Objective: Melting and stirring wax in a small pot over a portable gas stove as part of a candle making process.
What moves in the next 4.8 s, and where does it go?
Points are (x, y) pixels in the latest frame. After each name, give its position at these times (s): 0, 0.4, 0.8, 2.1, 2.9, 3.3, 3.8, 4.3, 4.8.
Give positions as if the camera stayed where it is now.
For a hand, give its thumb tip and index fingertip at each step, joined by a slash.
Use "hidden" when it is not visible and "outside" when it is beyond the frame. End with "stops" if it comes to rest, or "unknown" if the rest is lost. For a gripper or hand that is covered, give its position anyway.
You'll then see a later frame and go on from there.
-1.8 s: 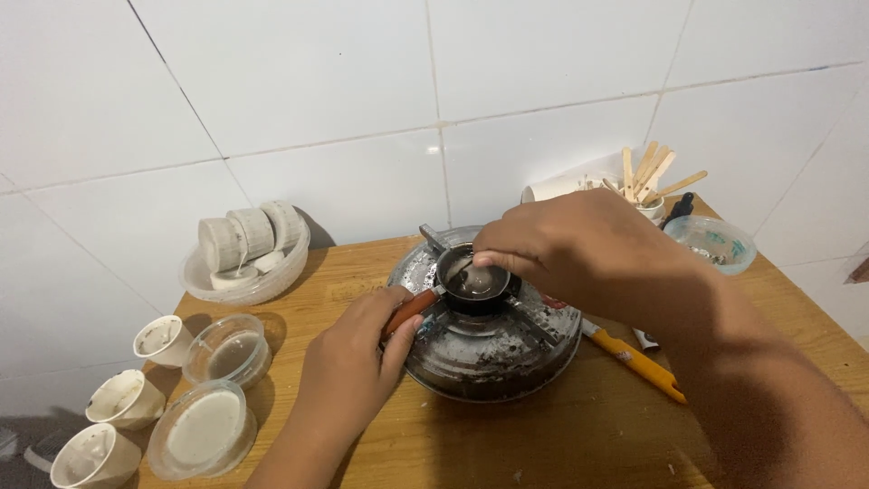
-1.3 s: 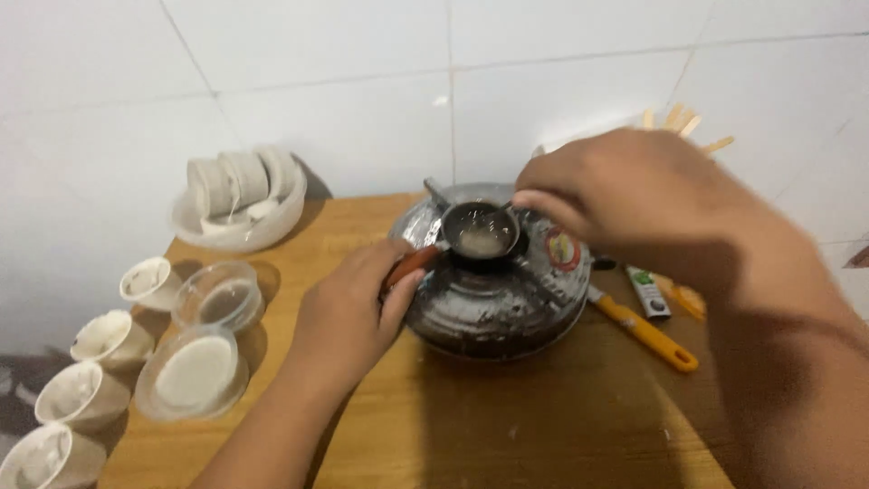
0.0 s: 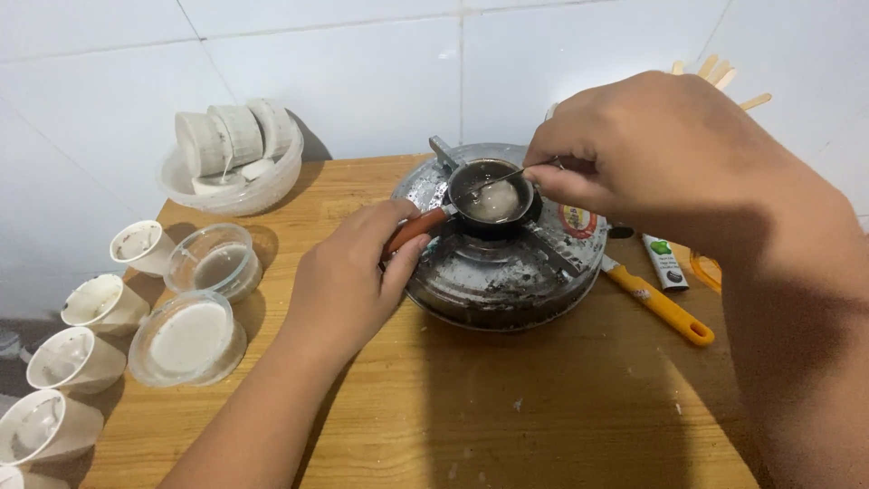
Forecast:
small metal spoon: (505, 177) (533, 170) (514, 191) (514, 184) (511, 166) (525, 163) (503, 166) (529, 166) (503, 159)
right hand: (539, 178)/(571, 191) (588, 167)/(619, 184) (542, 179)/(572, 206) (542, 180)/(584, 217) (539, 159)/(538, 168) (549, 142)/(580, 166) (523, 154)/(526, 176) (548, 143)/(579, 173) (532, 149)/(544, 173)

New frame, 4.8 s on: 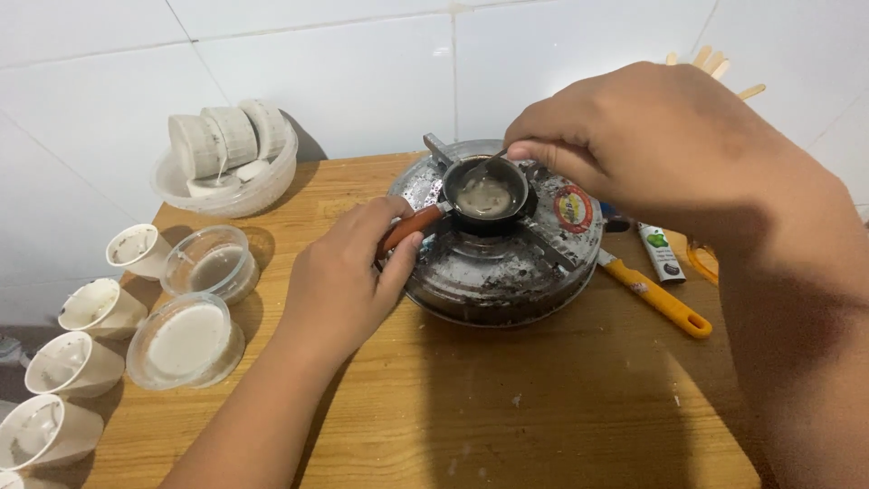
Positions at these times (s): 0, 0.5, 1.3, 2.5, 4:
small metal spoon: (496, 158) (514, 168) (521, 164) (505, 174) (515, 180)
right hand: (524, 147)/(537, 171) (531, 149)/(549, 177) (537, 142)/(577, 168) (524, 163)/(576, 186) (529, 168)/(542, 210)

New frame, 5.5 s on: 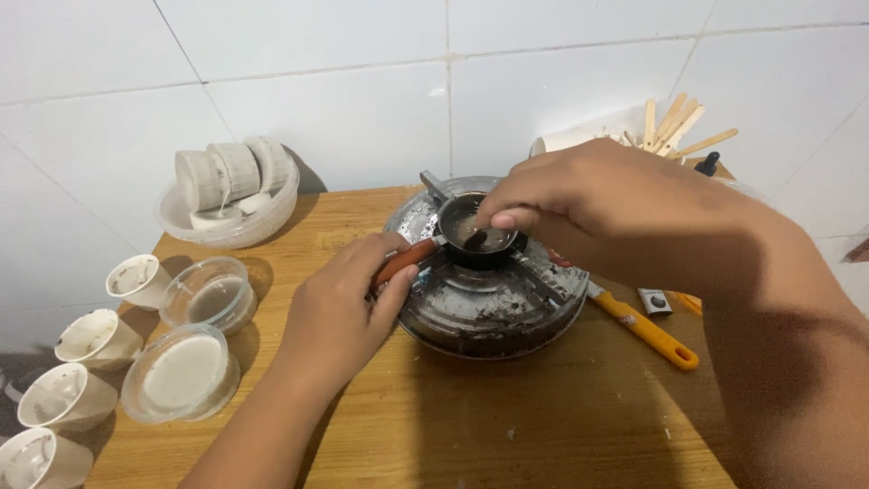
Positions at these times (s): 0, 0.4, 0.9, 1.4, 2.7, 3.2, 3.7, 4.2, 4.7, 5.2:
small metal spoon: (481, 235) (477, 212) (485, 201) (489, 219) (489, 220) (483, 219) (488, 212) (516, 219) (523, 234) (534, 211)
right hand: (496, 220)/(482, 238) (499, 200)/(501, 224) (505, 188)/(503, 211) (500, 197)/(508, 227) (503, 202)/(532, 240) (500, 201)/(497, 225) (499, 195)/(498, 219) (545, 212)/(523, 211) (569, 225)/(541, 229) (576, 215)/(553, 215)

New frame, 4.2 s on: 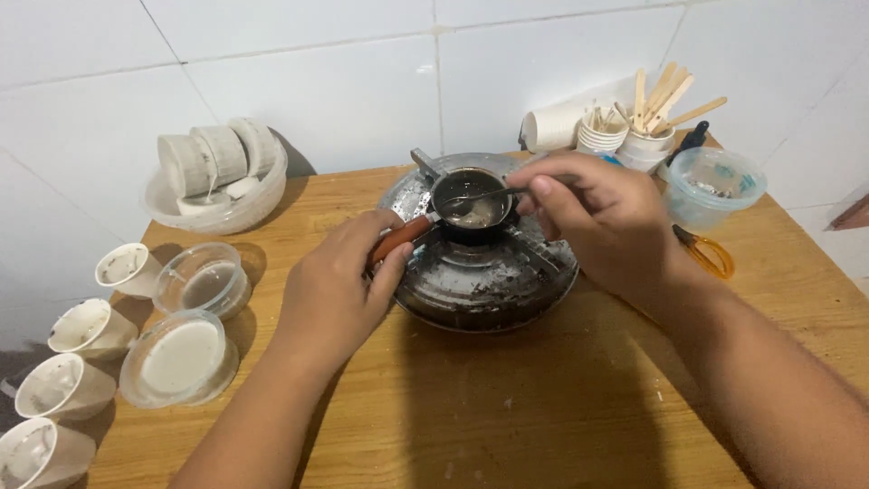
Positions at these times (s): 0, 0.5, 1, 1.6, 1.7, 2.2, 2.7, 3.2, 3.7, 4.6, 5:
small metal spoon: (508, 192) (515, 206) (525, 182) (528, 192) (528, 191) (528, 191) (534, 178) (535, 180) (521, 193) (542, 181) (530, 188)
right hand: (537, 183)/(515, 182) (561, 195)/(533, 201) (568, 184)/(545, 186) (538, 199)/(537, 190) (544, 197)/(540, 188) (571, 173)/(558, 170) (579, 162)/(570, 193) (576, 168)/(574, 197) (562, 180)/(558, 212) (584, 167)/(585, 197) (573, 175)/(571, 197)

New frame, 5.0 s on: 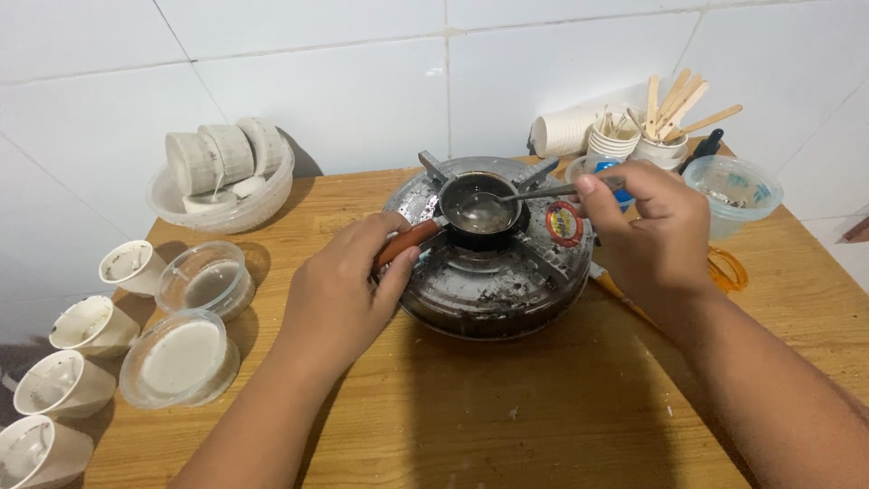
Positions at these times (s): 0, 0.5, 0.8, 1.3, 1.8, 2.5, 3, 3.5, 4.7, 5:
right hand: (585, 180)/(583, 202) (579, 185)/(582, 206) (593, 186)/(596, 216) (560, 207)/(553, 225) (587, 184)/(582, 201) (569, 199)/(565, 219) (577, 190)/(577, 210) (584, 185)/(579, 204) (593, 181)/(596, 211) (589, 182)/(592, 207)

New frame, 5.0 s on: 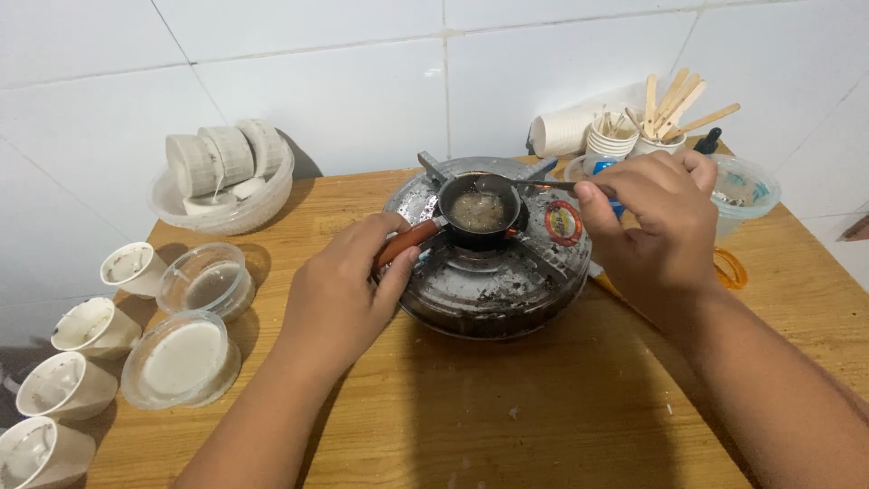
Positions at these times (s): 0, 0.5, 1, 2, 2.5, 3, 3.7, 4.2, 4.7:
small metal spoon: (549, 183) (539, 191) (540, 194) (549, 191) (544, 199) (530, 216) (544, 192) (530, 205) (539, 195)
right hand: (587, 181)/(591, 205) (571, 191)/(575, 216) (569, 195)/(567, 221) (586, 186)/(588, 211) (585, 192)/(588, 238) (571, 211)/(570, 241) (580, 194)/(574, 221) (569, 206)/(568, 234) (587, 190)/(585, 212)

